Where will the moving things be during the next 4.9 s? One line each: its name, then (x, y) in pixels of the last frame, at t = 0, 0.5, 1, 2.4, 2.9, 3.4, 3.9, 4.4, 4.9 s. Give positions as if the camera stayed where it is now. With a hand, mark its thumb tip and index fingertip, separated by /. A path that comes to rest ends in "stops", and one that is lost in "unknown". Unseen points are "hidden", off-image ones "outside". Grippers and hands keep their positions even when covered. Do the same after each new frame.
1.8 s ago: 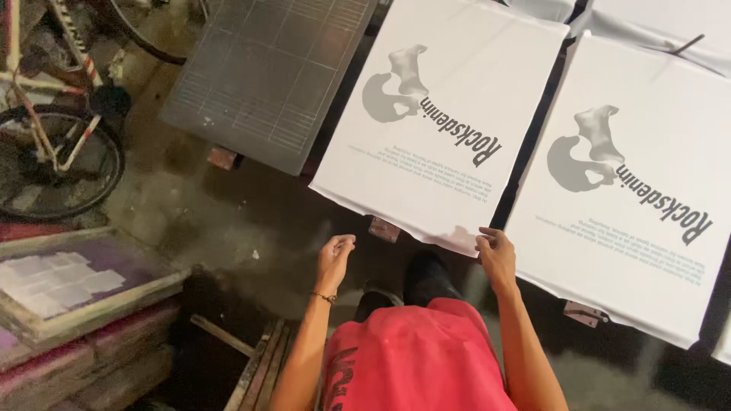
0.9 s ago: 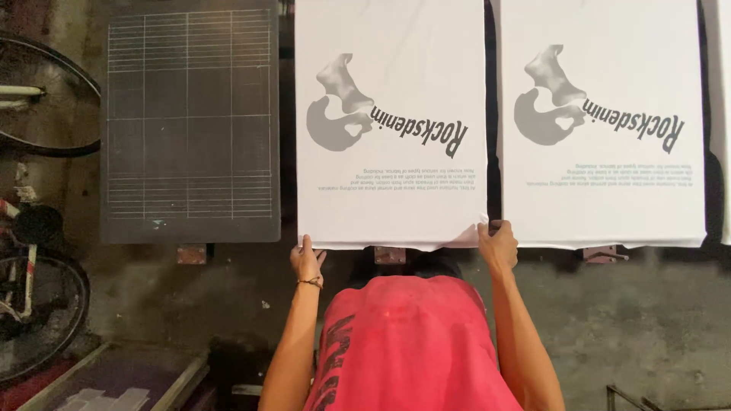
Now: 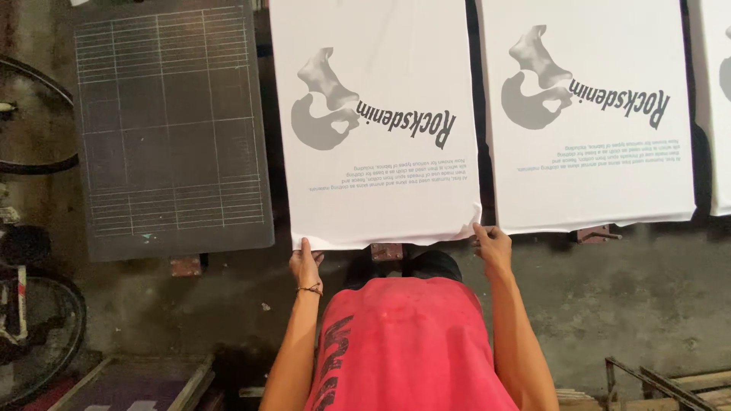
left hand: (304, 239)/(311, 246) (286, 190)/(295, 192) (305, 182)/(305, 184) (283, 223)/(287, 229) (287, 207)/(305, 198) (288, 214)/(298, 222) (299, 214)/(291, 220) (290, 230)/(290, 227) (298, 224)/(289, 227)
right hand: (475, 225)/(476, 232) (498, 175)/(489, 184) (470, 162)/(475, 160) (494, 209)/(485, 209) (506, 202)/(483, 194) (503, 200)/(492, 217) (475, 202)/(483, 205) (478, 198)/(479, 202) (473, 193)/(476, 198)

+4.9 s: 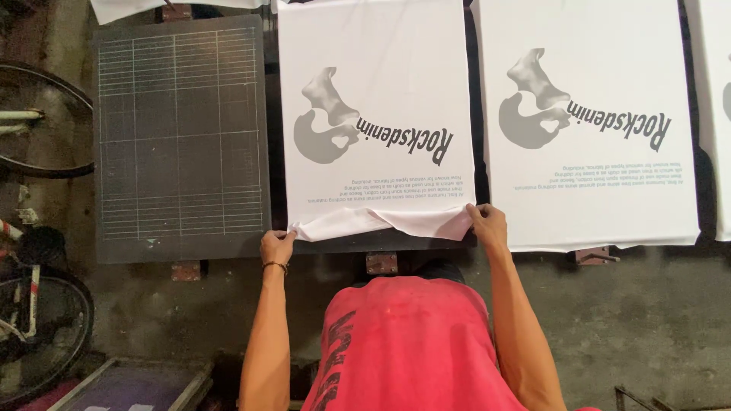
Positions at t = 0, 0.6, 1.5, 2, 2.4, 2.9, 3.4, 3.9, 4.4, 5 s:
white Rocksdenim printed fabric panel: (377, 119) (374, 119) (380, 98) (376, 106) (374, 111) (376, 117) (366, 118) (371, 118) (360, 119) (359, 113)
left hand: (294, 231)/(286, 234) (294, 216)/(291, 221) (284, 149)/(291, 147) (278, 200)/(287, 194) (289, 221)/(291, 224) (291, 227)/(285, 224) (280, 176)/(281, 175) (293, 161)/(291, 159) (286, 144)/(287, 146) (280, 142)/(282, 144)
right hand: (467, 206)/(471, 212) (468, 202)/(467, 216) (473, 139)/(465, 147) (485, 186)/(472, 187) (472, 206)/(483, 208) (422, 207)/(429, 198) (302, 225)/(303, 217) (265, 198)/(279, 205) (284, 190)/(281, 189) (302, 181)/(295, 173)

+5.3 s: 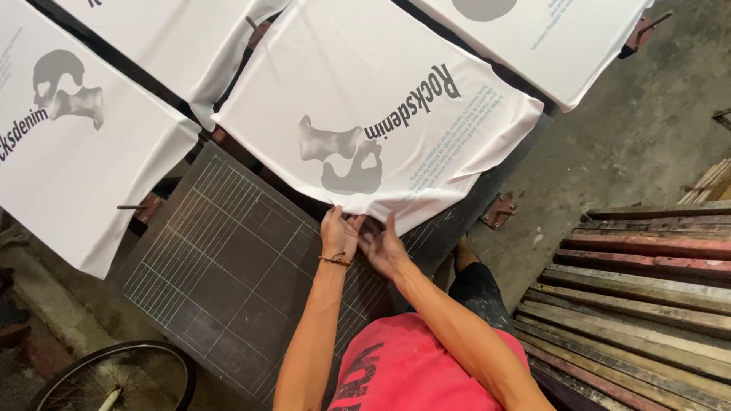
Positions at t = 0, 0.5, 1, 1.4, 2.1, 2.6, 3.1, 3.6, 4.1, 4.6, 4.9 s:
white Rocksdenim printed fabric panel: (371, 118) (373, 117) (373, 115) (371, 116) (415, 83) outside outside (389, 97) (373, 126) (371, 119) (371, 119)
left hand: (339, 202)/(339, 200) (299, 181)/(290, 185) (288, 158)/(290, 163) (292, 147)/(289, 157) (351, 33)/(356, 28) outside outside (288, 140)/(287, 146) (263, 171)/(257, 175) (343, 167)/(343, 165) (432, 129)/(432, 127)
right hand: (390, 209)/(371, 212) (403, 215)/(398, 222) (407, 217)/(394, 220) (413, 217)/(398, 220) (508, 174)/(486, 171) outside (574, 115)/(529, 117) (444, 208)/(426, 219) (413, 243)/(395, 261) (467, 200)/(460, 208) (524, 161)/(514, 163)

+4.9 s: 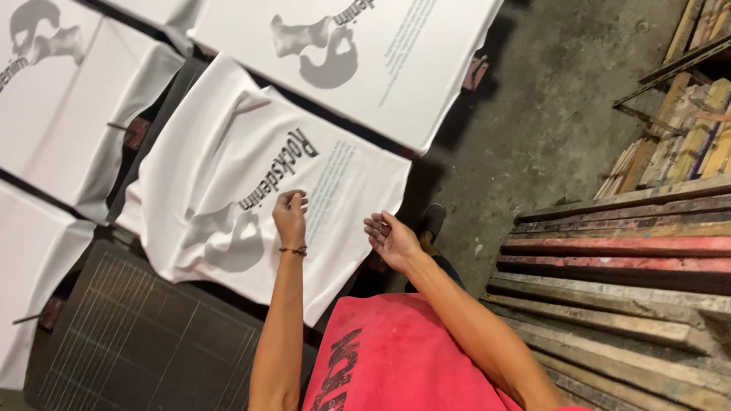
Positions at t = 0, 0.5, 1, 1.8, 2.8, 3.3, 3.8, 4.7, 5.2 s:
white Rocksdenim printed fabric panel: (348, 40) (348, 40) (339, 31) (341, 18) (343, 30) (341, 27) (341, 28) outside outside
left hand: (299, 196)/(301, 192) (379, 131)/(367, 131) (390, 130)/(372, 136) (380, 117)/(380, 131) (284, 95)/(274, 102) (276, 85)/(277, 90) (286, 85)/(280, 98) outside unknown
right hand: (383, 212)/(375, 216) (433, 146)/(437, 148) (415, 147)/(420, 157) (414, 110)/(412, 127) (390, 90)/(390, 118) (388, 106)/(393, 125) (387, 109)/(383, 125) outside outside

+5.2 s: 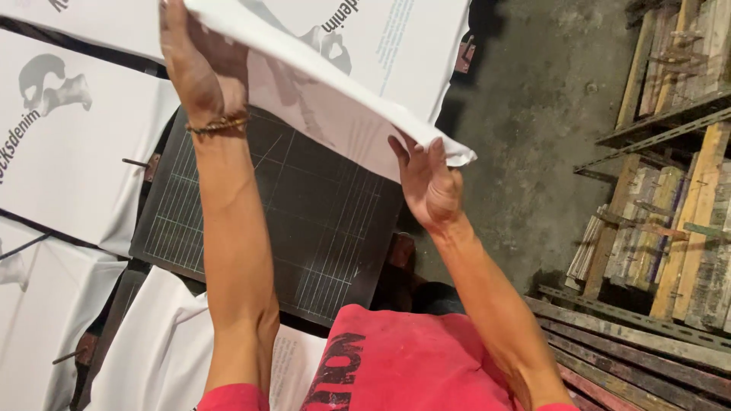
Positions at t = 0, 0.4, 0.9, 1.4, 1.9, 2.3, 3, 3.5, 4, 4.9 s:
white Rocksdenim printed fabric panel: (326, 86) (315, 68) (284, 169) (277, 205) (264, 199) stops
white Rocksdenim printed fabric panel: (383, 32) (383, 32) (383, 32) (383, 32) (383, 32) (383, 32) outside outside outside outside
right hand: (437, 141)/(416, 147) (385, 152)/(377, 124) (330, 290)/(333, 293) (319, 328)/(322, 332) (363, 240)/(357, 241) (429, 159)/(421, 162) (432, 122)/(441, 114) (423, 110)/(429, 118) (421, 105)/(428, 123) (413, 91)/(409, 91)

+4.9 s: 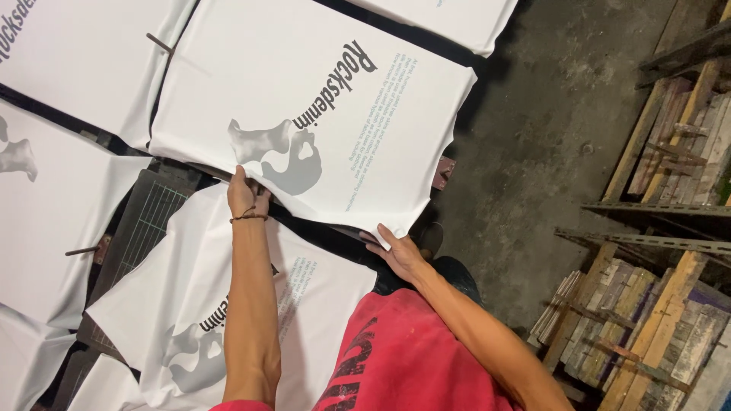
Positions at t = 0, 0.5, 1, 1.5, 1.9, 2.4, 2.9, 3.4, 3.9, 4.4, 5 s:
white Rocksdenim printed fabric panel: (308, 112) (322, 98) (374, 31) (357, 13) (318, 113) stops
white Rocksdenim printed fabric panel: (440, 17) (440, 17) (440, 17) (440, 17) (440, 17) (440, 17) (440, 17) (440, 17) outside outside outside
left hand: (240, 164)/(242, 168) (234, 103)/(237, 98) outside outside (198, 173)/(204, 175) (293, 163)/(293, 165) (435, 59)/(435, 60) (432, 24)/(414, 25) (377, 39)/(367, 52) (385, 10)/(380, 22) (396, 17)/(382, 34)
right hand: (378, 228)/(376, 218) (413, 192)/(416, 172) (512, 93)/(493, 67) (451, 117)/(448, 87) (372, 248)/(370, 247) (422, 186)/(414, 189) (502, 92)/(492, 97) (527, 23)/(514, 31) outside outside/(463, 5) (434, 7)/(425, 27)

